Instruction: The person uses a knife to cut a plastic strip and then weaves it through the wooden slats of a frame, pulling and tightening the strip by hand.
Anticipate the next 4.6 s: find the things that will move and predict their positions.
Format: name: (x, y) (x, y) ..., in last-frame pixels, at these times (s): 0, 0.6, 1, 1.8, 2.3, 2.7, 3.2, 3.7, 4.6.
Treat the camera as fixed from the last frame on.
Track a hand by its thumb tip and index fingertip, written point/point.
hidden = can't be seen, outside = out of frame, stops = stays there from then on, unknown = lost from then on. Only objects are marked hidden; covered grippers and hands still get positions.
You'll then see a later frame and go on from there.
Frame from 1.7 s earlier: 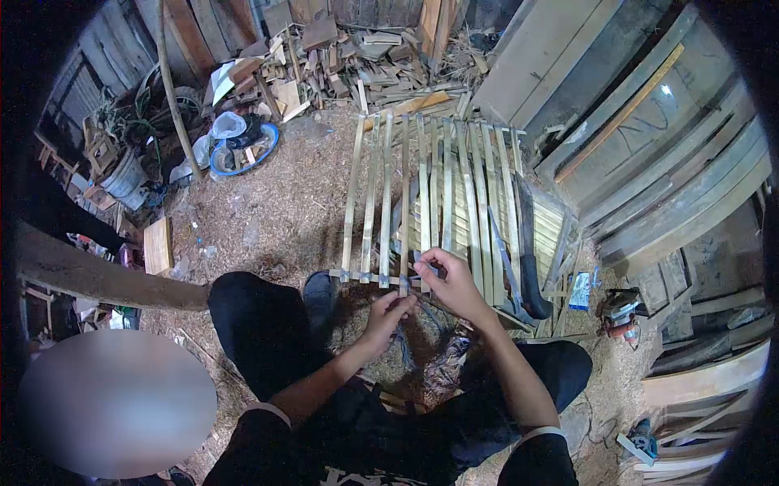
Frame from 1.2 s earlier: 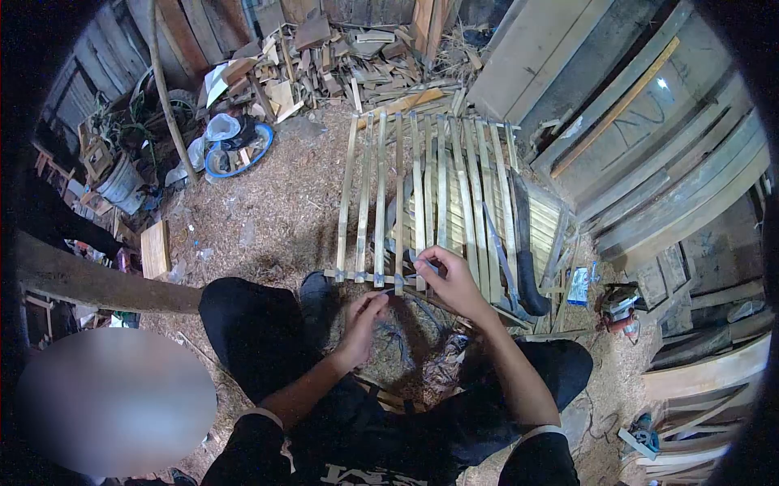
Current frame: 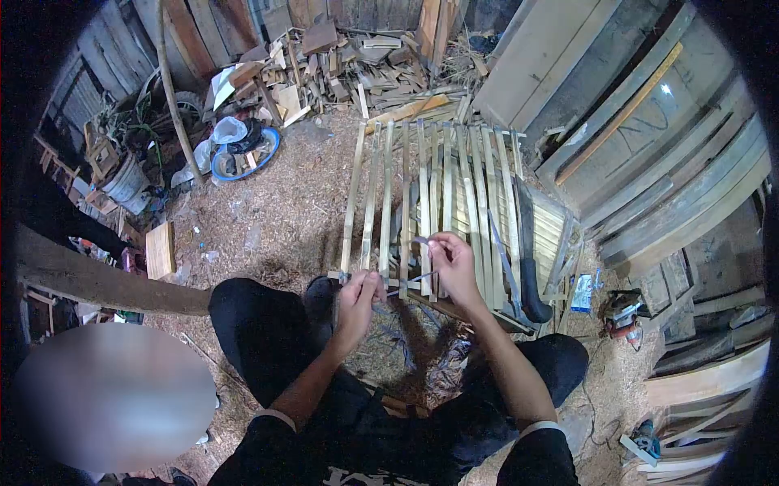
thin gray-blue plastic strip: (427, 249) (406, 248) (405, 262) (389, 279) (417, 281) (410, 279) (405, 265) (405, 284) (403, 286)
left hand: (369, 272)/(377, 290) (398, 279)/(400, 274) (398, 269)/(400, 259) (393, 275)/(404, 240) (410, 276)/(419, 243) (404, 277)/(413, 244) (387, 252)/(380, 237) (357, 269)/(350, 245) (388, 297)/(394, 285)
right hand: (429, 242)/(426, 238) (422, 252)/(421, 249) (411, 265)/(408, 257) (405, 263)/(401, 267) (422, 283)/(418, 273) (414, 277)/(413, 275) (416, 276)/(413, 273) (443, 284)/(450, 283) (414, 293)/(414, 284)

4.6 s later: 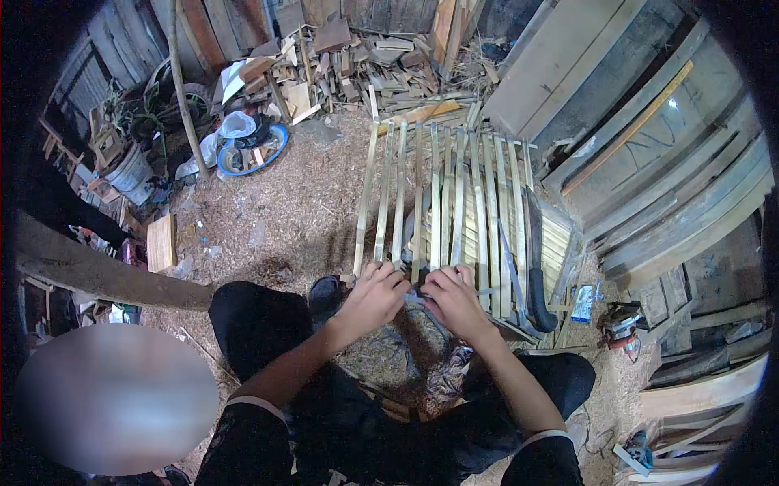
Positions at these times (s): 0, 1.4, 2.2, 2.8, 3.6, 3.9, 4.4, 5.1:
left hand: (398, 302)/(405, 291) (409, 334)/(400, 317) (401, 302)/(403, 293) (405, 311)/(403, 309) (412, 308)/(408, 302) (416, 312)/(417, 307) stops
right hand: (424, 299)/(425, 290) (428, 291)/(440, 287) (426, 287)/(439, 285) (432, 297)/(447, 298) (442, 284)/(445, 289) (443, 277)/(436, 283) (424, 285)/(429, 290) (425, 286)/(430, 289)

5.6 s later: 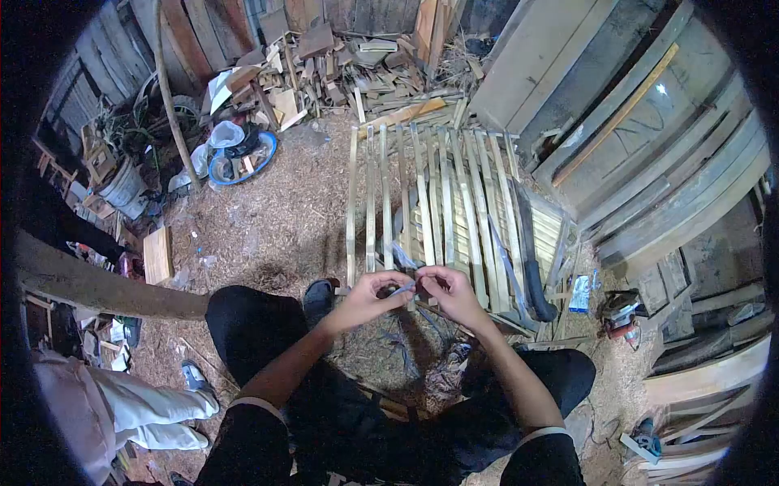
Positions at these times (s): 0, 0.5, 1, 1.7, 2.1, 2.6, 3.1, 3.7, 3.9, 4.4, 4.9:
thin gray-blue plastic strip: (413, 278) (415, 269) (420, 262) (434, 263) (423, 297) (417, 291) (413, 296) (428, 294) (418, 292) (412, 295) (411, 295)
left hand: (409, 296)/(414, 286) (407, 284)/(412, 270) (412, 280)/(407, 268) (409, 286)/(391, 239) (408, 284)/(400, 240) (408, 271)/(401, 243) (389, 269)/(386, 250) (402, 287)/(404, 256) (401, 288)/(400, 259) (387, 284)/(387, 267) (407, 299)/(414, 276)
right hand: (422, 281)/(416, 274) (422, 277)/(417, 269) (420, 275)/(419, 272) (422, 271)/(416, 273) (422, 289)/(418, 280) (423, 296)/(415, 287) (444, 301)/(437, 293) (435, 300)/(428, 304) (431, 292)/(428, 294) (433, 291)/(434, 295) (455, 272)/(476, 247)

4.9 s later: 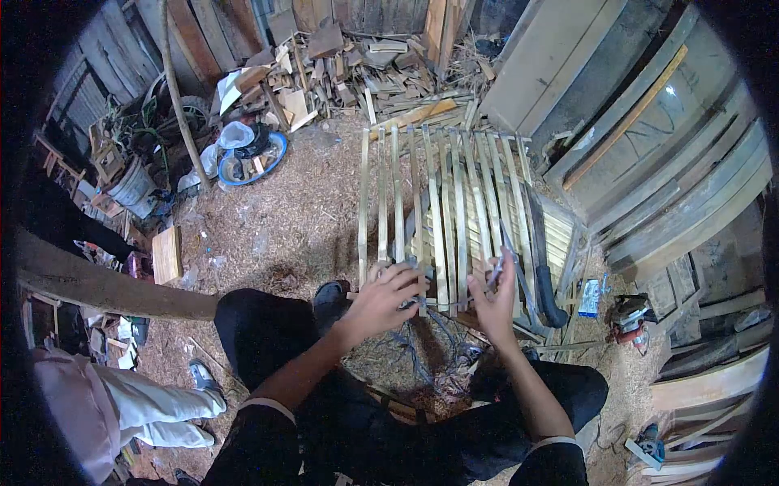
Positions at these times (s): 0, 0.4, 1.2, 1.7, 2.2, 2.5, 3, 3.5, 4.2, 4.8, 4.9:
left hand: (418, 304)/(426, 281) (413, 304)/(419, 294) (408, 305)/(415, 297) (418, 322)/(425, 300) (417, 321)/(418, 306) (416, 308)/(417, 293) (419, 310)/(419, 295) (414, 307)/(414, 298) (415, 304)/(416, 297) (407, 307)/(414, 299) (408, 306)/(413, 298)
right hand: (467, 277)/(488, 252) (436, 308)/(433, 282) (437, 307)/(437, 303) (440, 303)/(441, 279) (431, 311)/(430, 303) (431, 307)/(431, 300) unknown

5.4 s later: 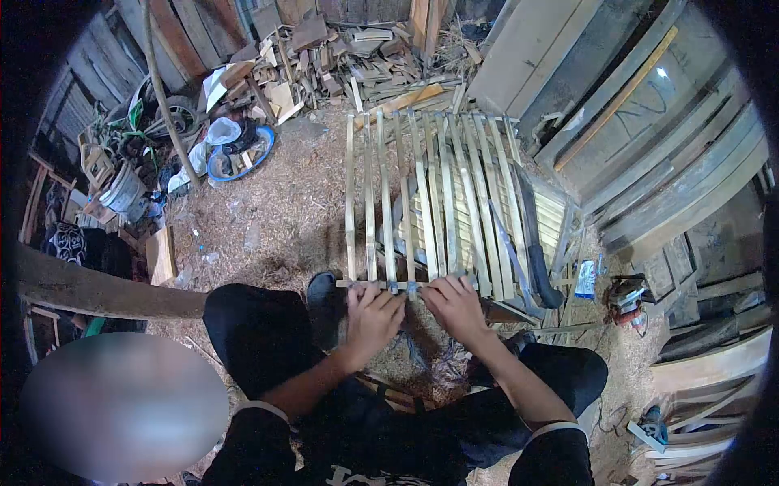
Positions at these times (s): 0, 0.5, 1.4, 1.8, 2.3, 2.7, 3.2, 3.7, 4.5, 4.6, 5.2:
thin gray-blue plastic strip: (411, 287) (412, 288) (414, 283) (414, 282) (418, 281) (417, 282) (414, 285) (415, 286) (415, 285) (409, 286) (394, 297)
right hand: (428, 302)/(425, 292) (428, 308)/(421, 295) (424, 274)/(433, 269) (421, 274)/(434, 271) (440, 271)/(443, 266) (444, 271)/(447, 266) (434, 281)/(437, 275) (434, 282)/(436, 278) (437, 278)/(437, 273) (437, 279)/(437, 274) (431, 280)/(431, 274)

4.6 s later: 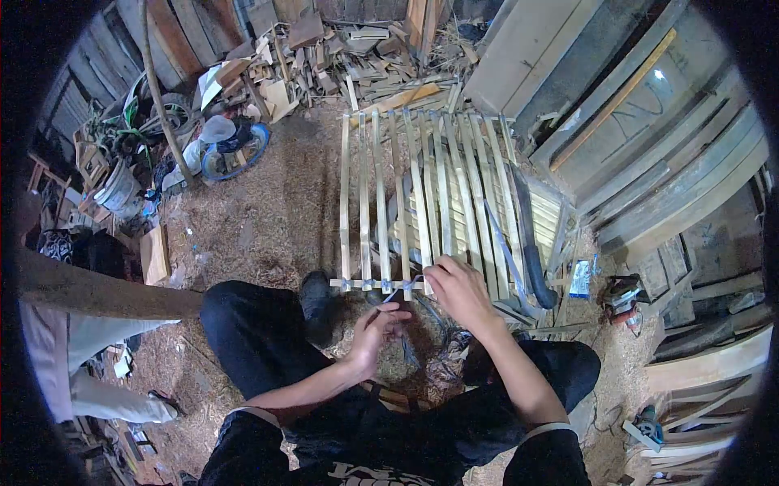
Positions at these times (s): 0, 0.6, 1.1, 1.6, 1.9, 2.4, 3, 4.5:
thin gray-blue plastic strip: (404, 287) (388, 297) (408, 286) (406, 286) (406, 287) (407, 285) stops
left hand: (393, 313)/(398, 304) (404, 319)/(394, 287) (407, 320)/(391, 286) (401, 311)/(400, 290) (398, 304)/(407, 288) (393, 287)/(405, 284) (387, 281)/(400, 274) (397, 294)/(395, 289)

